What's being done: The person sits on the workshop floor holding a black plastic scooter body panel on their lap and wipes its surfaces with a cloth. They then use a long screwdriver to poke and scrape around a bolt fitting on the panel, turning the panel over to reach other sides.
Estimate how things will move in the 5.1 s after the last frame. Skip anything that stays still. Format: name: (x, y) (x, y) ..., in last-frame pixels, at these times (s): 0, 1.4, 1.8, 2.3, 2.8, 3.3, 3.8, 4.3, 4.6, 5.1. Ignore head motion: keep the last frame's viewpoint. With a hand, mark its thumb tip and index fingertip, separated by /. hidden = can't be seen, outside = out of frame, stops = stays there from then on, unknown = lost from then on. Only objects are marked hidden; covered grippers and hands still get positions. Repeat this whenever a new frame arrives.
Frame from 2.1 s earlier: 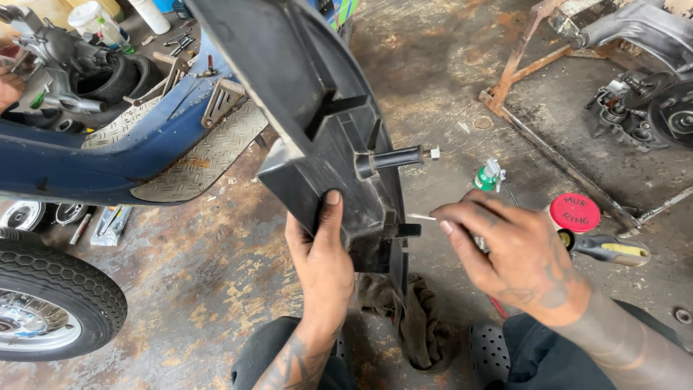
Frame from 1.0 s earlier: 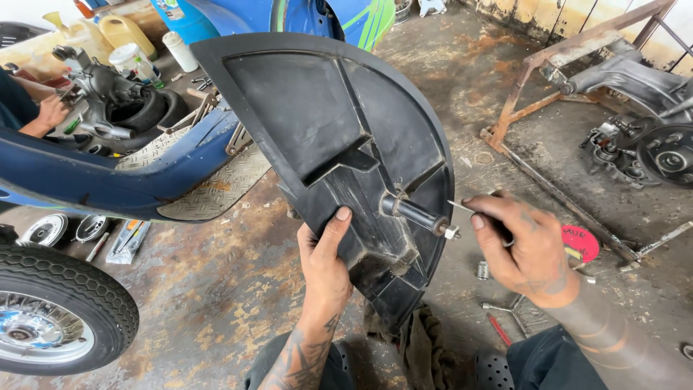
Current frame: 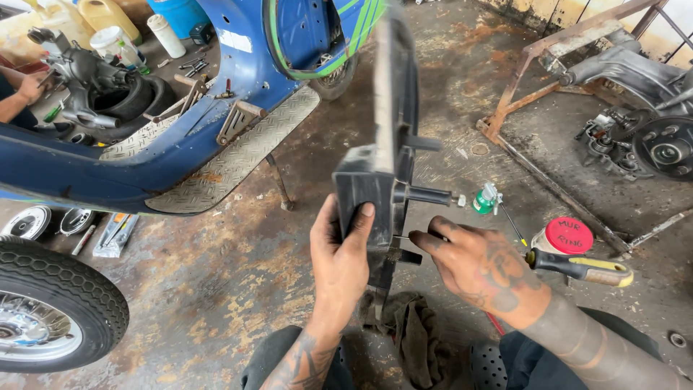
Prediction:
black semicircular plastic scooter panel: (384, 179) (367, 168) (365, 168) (366, 172) (364, 174) (387, 187) (404, 202) (404, 209) (401, 199) (410, 202)
long screwdriver with black and yellow handle: (514, 257) (500, 262) (522, 261) (504, 268) (506, 264) (553, 208) (540, 265) (526, 255) (542, 255) (547, 247)
left hand: (370, 203)/(373, 204) (367, 215)/(369, 209) (366, 217)/(368, 209) (369, 220)/(369, 211) (363, 220)/(365, 211) (363, 223)/(361, 224) (372, 229)/(371, 223) (375, 231)/(373, 229) (373, 226)/(372, 228) (378, 229)/(376, 234)
right hand: (438, 248)/(421, 244) (438, 234)/(428, 210) (440, 242)/(420, 210) (437, 245)/(420, 212) (433, 245)/(414, 219) (479, 220)/(466, 207) (439, 233)/(425, 212) (442, 231)/(433, 231) (452, 225)/(439, 222) (454, 233)/(434, 212)

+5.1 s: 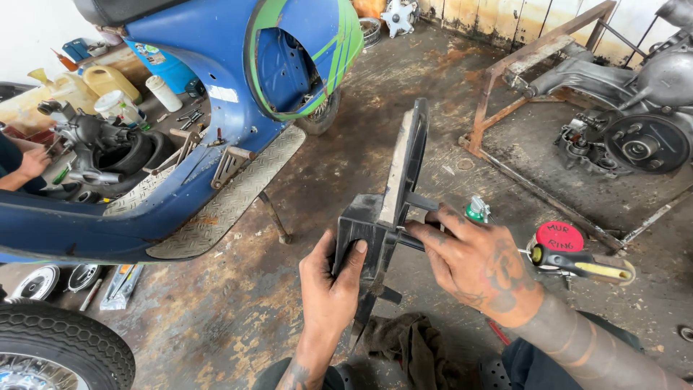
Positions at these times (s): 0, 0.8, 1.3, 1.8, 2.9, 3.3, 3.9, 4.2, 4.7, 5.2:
black semicircular plastic scooter panel: (388, 219) (393, 222) (397, 224) (397, 220) (337, 255) (339, 258) (356, 202) (381, 194) (431, 208) (460, 247)
long screwdriver with black and yellow handle: (514, 250) (523, 249) (528, 251) (520, 254) hidden hidden (630, 259) (547, 232) (561, 247) (634, 272)
left hand: (360, 247)/(358, 251) (366, 249)/(364, 246) (368, 249)/(365, 245) (367, 249)/(364, 244) (332, 268)/(337, 263) (338, 266)/(344, 264) (342, 219)/(353, 212) (366, 217)/(379, 211) (386, 223)/(410, 205) (379, 210)/(371, 155)

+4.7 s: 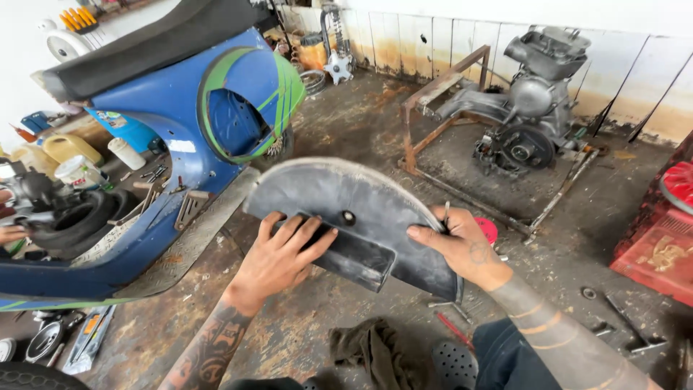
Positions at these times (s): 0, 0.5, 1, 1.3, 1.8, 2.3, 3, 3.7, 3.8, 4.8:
black semicircular plastic scooter panel: (349, 225) (373, 256) (395, 289) (357, 312) (369, 315) (364, 308) (357, 312) (344, 303) (342, 302) (334, 288)
long screwdriver with black and yellow handle: (450, 230) (493, 238) (490, 244) (441, 277) (410, 269) (412, 271) (444, 268) (414, 328) (415, 328) (392, 318)
left hand: (317, 248)/(331, 229) (303, 242)/(282, 200) (332, 299)/(324, 285) (303, 354)/(301, 330) (334, 336)/(340, 338) (340, 324)/(333, 318) (349, 342)/(332, 317) (343, 340)/(320, 323) (341, 339)/(320, 320) (319, 338)/(325, 320)
right hand: (409, 231)/(429, 240) (440, 258)/(469, 259) (466, 279)/(467, 263) (426, 303)/(410, 295) (403, 295)/(391, 298) (401, 270)/(384, 269) (436, 263)/(427, 264) (418, 333)/(414, 326) (420, 333)/(412, 324) (405, 325)/(385, 313)

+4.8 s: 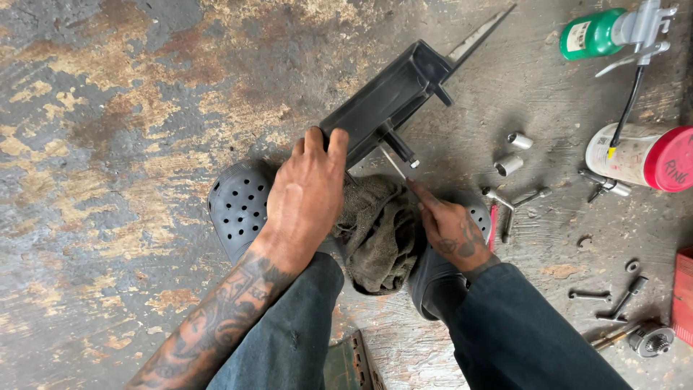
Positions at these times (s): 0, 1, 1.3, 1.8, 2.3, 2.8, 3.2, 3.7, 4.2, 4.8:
black semicircular plastic scooter panel: (384, 106) (391, 103) (392, 102) (387, 101) (385, 99) (388, 101) (388, 101) (378, 98) (371, 91) (367, 90)
long screwdriver with black and yellow handle: (417, 191) (418, 185) (418, 185) (424, 181) (425, 182) (422, 184) (424, 180) (422, 178) (415, 175) (416, 174)
left hand: (314, 168)/(334, 144) (330, 169)/(340, 146) (328, 170)/(339, 147) (323, 175)/(337, 146) (321, 177)/(337, 146) (322, 178)/(337, 145) (322, 175)/(338, 142) (319, 175)/(331, 137) (321, 166)/(330, 133) (326, 159)/(325, 134)
right hand: (426, 210)/(412, 177) (426, 203)/(411, 168) (423, 203)/(412, 167) (427, 201)/(409, 171) (431, 200)/(412, 170) (434, 202)/(413, 174) (433, 198)/(415, 166) (431, 197)/(412, 165) (422, 189)/(406, 161) (420, 188)/(407, 160)

